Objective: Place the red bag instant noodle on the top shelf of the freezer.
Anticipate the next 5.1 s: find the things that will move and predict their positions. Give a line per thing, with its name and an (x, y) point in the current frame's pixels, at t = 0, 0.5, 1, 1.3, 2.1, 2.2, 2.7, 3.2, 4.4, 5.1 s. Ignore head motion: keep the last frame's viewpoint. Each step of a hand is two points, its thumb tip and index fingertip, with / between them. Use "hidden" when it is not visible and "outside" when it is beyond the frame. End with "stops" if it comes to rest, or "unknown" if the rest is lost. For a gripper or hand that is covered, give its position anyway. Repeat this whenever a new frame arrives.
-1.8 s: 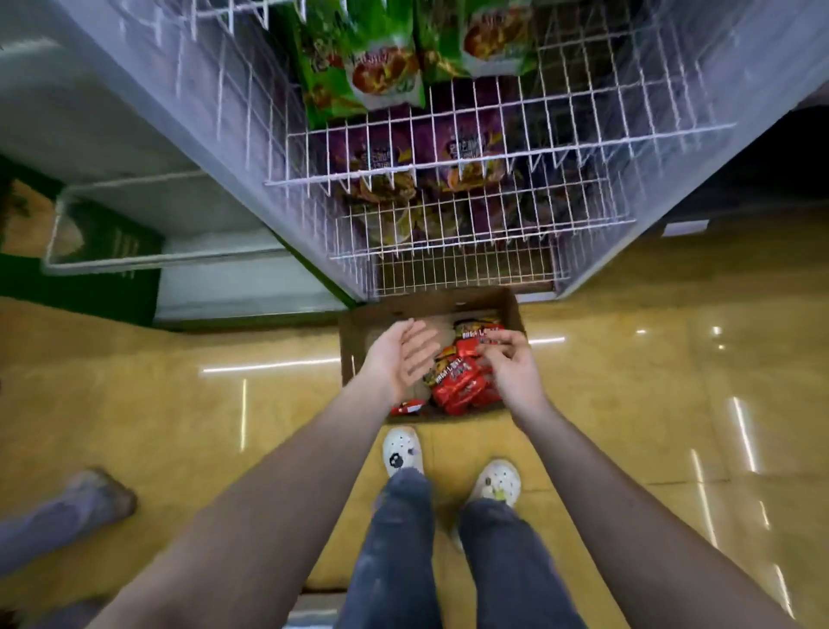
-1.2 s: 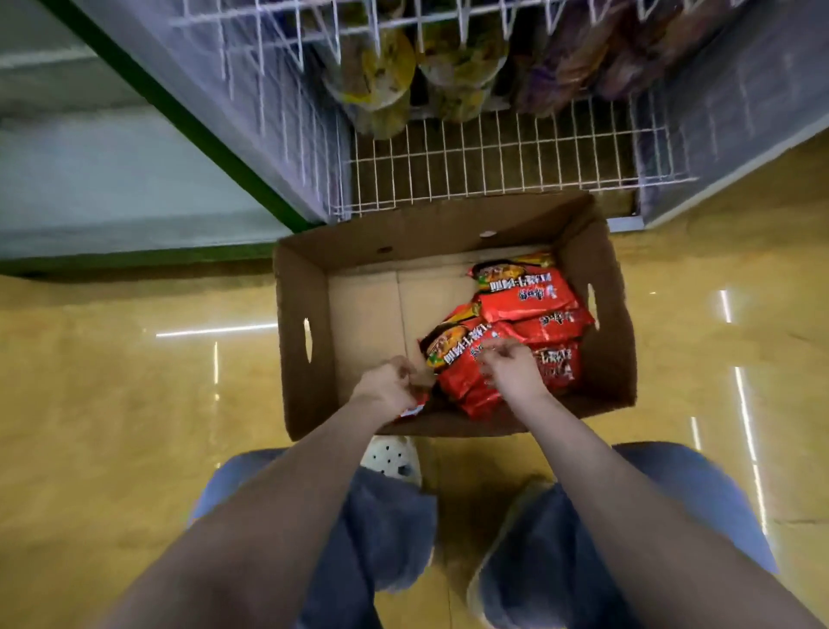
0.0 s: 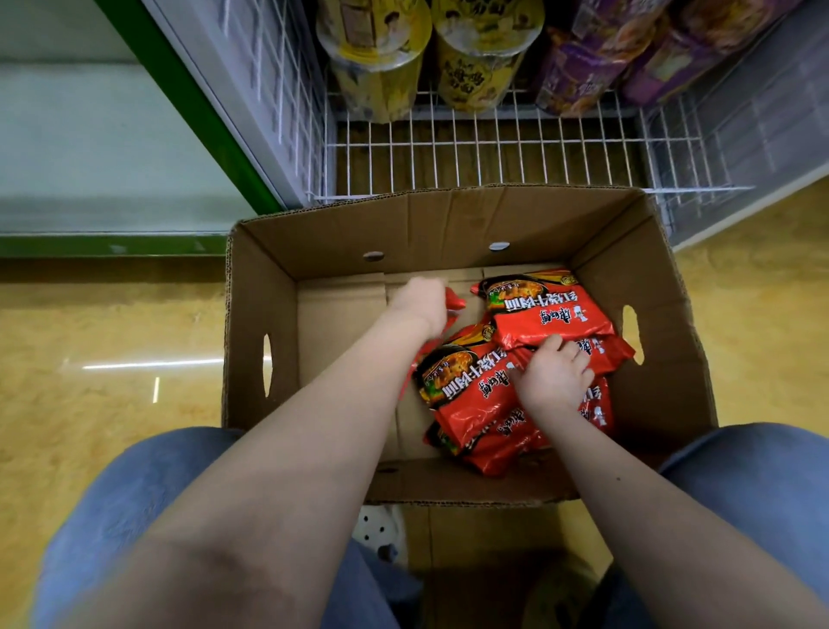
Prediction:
red instant noodle bag: (434, 324) (456, 388) (469, 388) (463, 404) (676, 510) hidden hidden hidden hidden hidden
red instant noodle bag: (469, 383) (501, 380) (490, 340) (490, 343) (608, 274) outside hidden hidden hidden hidden
left hand: (442, 313)/(445, 298) (453, 348)/(476, 330) (469, 356)/(441, 348) (463, 353)/(426, 362) (638, 354)/(472, 319) unknown
right hand: (512, 366)/(555, 340) (527, 355)/(525, 358) (503, 321)/(500, 337) (472, 364)/(489, 342) (760, 350)/(740, 223) unknown

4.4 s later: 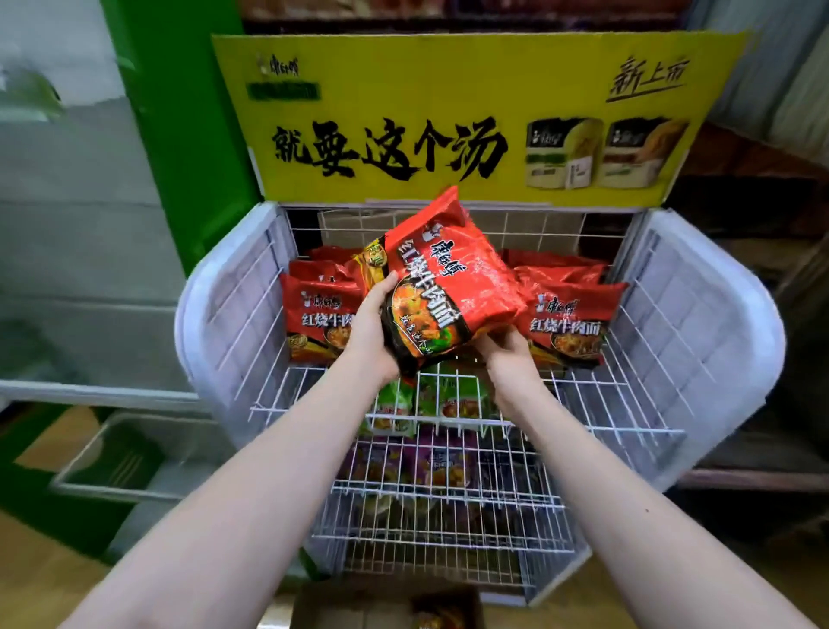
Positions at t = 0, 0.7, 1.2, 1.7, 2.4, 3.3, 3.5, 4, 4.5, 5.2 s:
red instant noodle bag: (447, 288) (379, 306) (363, 289) (384, 281) (392, 296) (536, 279) (560, 297) (567, 341) (569, 338) (539, 349)
red instant noodle bag: (482, 266) (492, 275) (493, 300) (460, 311) (456, 321) (437, 319) stops
left hand: (408, 273)/(429, 286) (359, 296)/(372, 305) (345, 282)/(364, 290) (361, 284)/(382, 287) (369, 289)/(386, 295) (498, 276)/(481, 259) (518, 311)/(502, 287) (534, 319)/(515, 310) (537, 311)/(507, 295) (413, 406)/(409, 399)
right hand: (463, 330)/(465, 314) (483, 312)/(498, 315) (498, 326)/(511, 317) (471, 315)/(481, 303) (477, 315)/(494, 297) (562, 299)/(555, 297) (593, 295)/(597, 296) (588, 323)/(606, 311) (595, 314)/(617, 302) (473, 412)/(489, 391)

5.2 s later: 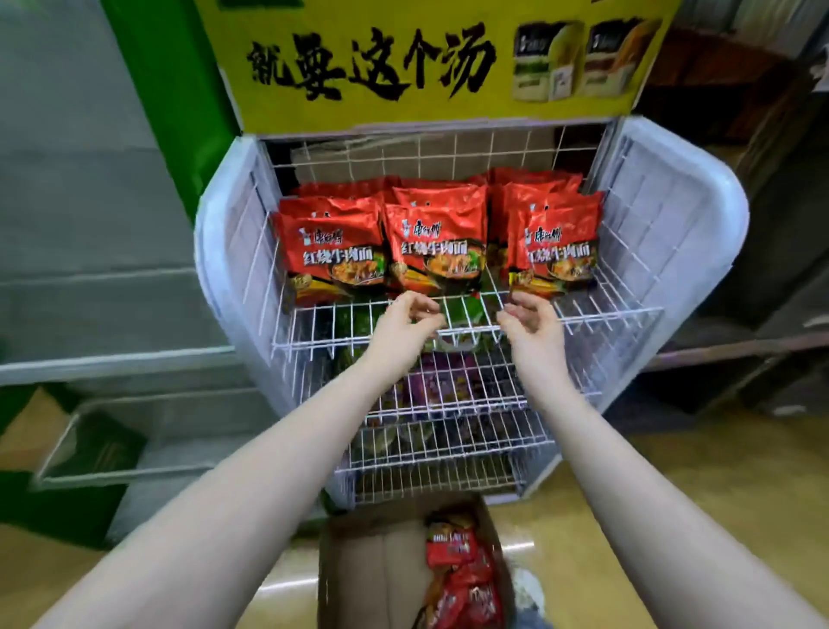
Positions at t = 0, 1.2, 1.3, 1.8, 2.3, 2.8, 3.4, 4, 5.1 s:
red instant noodle bag: (451, 542) (451, 542) (451, 542) (452, 547) (433, 565) (424, 588) (431, 611) (429, 604) (466, 476)
red instant noodle bag: (444, 603) (444, 603) (444, 603) (444, 603) (444, 603) (432, 607) (433, 626) outside (575, 529)
left hand: (444, 316)/(439, 311) (427, 562)/(427, 554) (433, 563)/(430, 554) (436, 545)/(429, 555) (417, 580)/(414, 574) (425, 574)/(405, 594) (430, 576)/(419, 595) (426, 563)/(422, 588) (435, 407)/(443, 452)
right hand: (500, 313)/(509, 294) (456, 565)/(457, 558) (454, 568)/(453, 562) (453, 570)/(453, 566) (452, 585)/(480, 578) (445, 588)/(455, 593) (447, 570)/(437, 594) (451, 565)/(431, 586) (522, 419)/(496, 444)

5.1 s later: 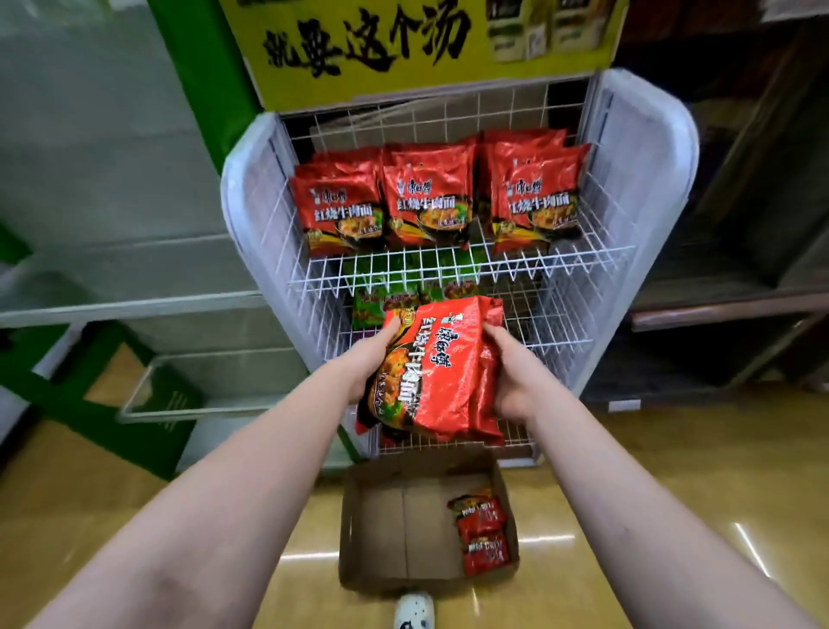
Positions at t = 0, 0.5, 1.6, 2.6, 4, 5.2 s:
red instant noodle bag: (427, 370) (406, 259) (361, 184) (359, 188) (343, 187) (335, 221)
red instant noodle bag: (487, 383) (470, 266) (386, 140) (437, 210) stops
left hand: (405, 316)/(414, 356) (367, 223)/(400, 260) (300, 179)/(348, 195) (327, 194)/(355, 194) (319, 191)/(338, 211) (301, 207)/(318, 230)
right hand: (473, 323)/(451, 343) (470, 229)/(454, 239) (378, 201)/(408, 174) (450, 209)/(461, 194) (375, 195)/(389, 175) (374, 194)/(380, 173)

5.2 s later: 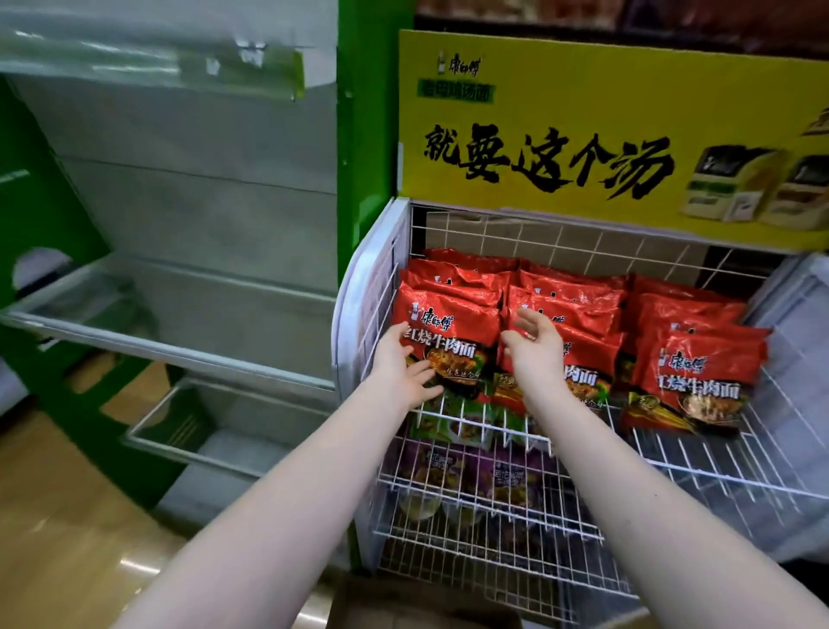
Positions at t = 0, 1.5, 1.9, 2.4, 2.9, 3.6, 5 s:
red instant noodle bag: (444, 340) (435, 323) stops
left hand: (416, 322)/(421, 344) (513, 556)/(521, 569) outside outside outside outside outside
right hand: (507, 331)/(517, 305) outside/(561, 622) outside outside outside outside outside

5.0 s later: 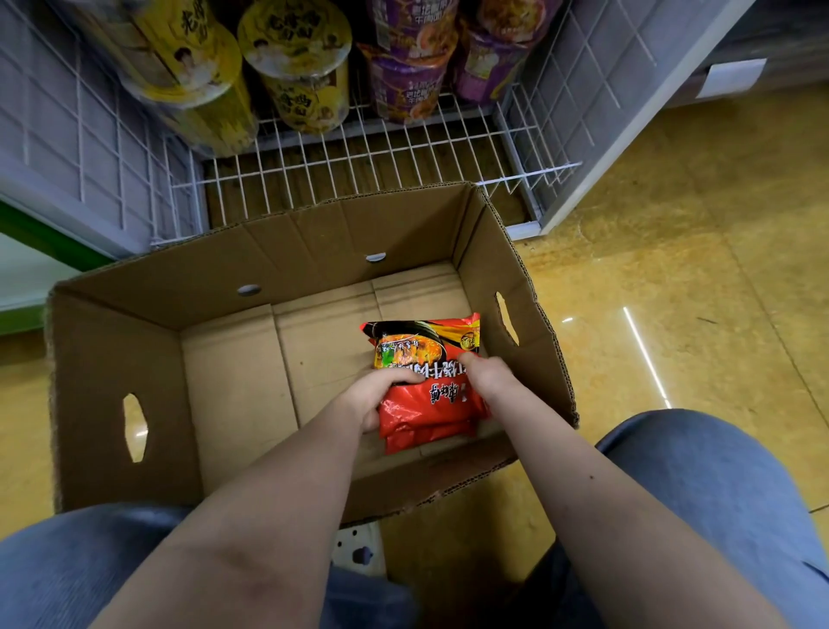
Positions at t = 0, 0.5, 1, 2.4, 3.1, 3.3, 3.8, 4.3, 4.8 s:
red instant noodle bag: (427, 372) (392, 343) outside hidden hidden hidden hidden hidden hidden
red instant noodle bag: (434, 434) (426, 408) hidden hidden hidden hidden hidden hidden hidden
left hand: (430, 382)/(424, 379) (388, 361)/(383, 355) (469, 75)/(382, 147) unknown
right hand: (453, 348)/(471, 366) (429, 309)/(432, 330) outside/(564, 81) unknown

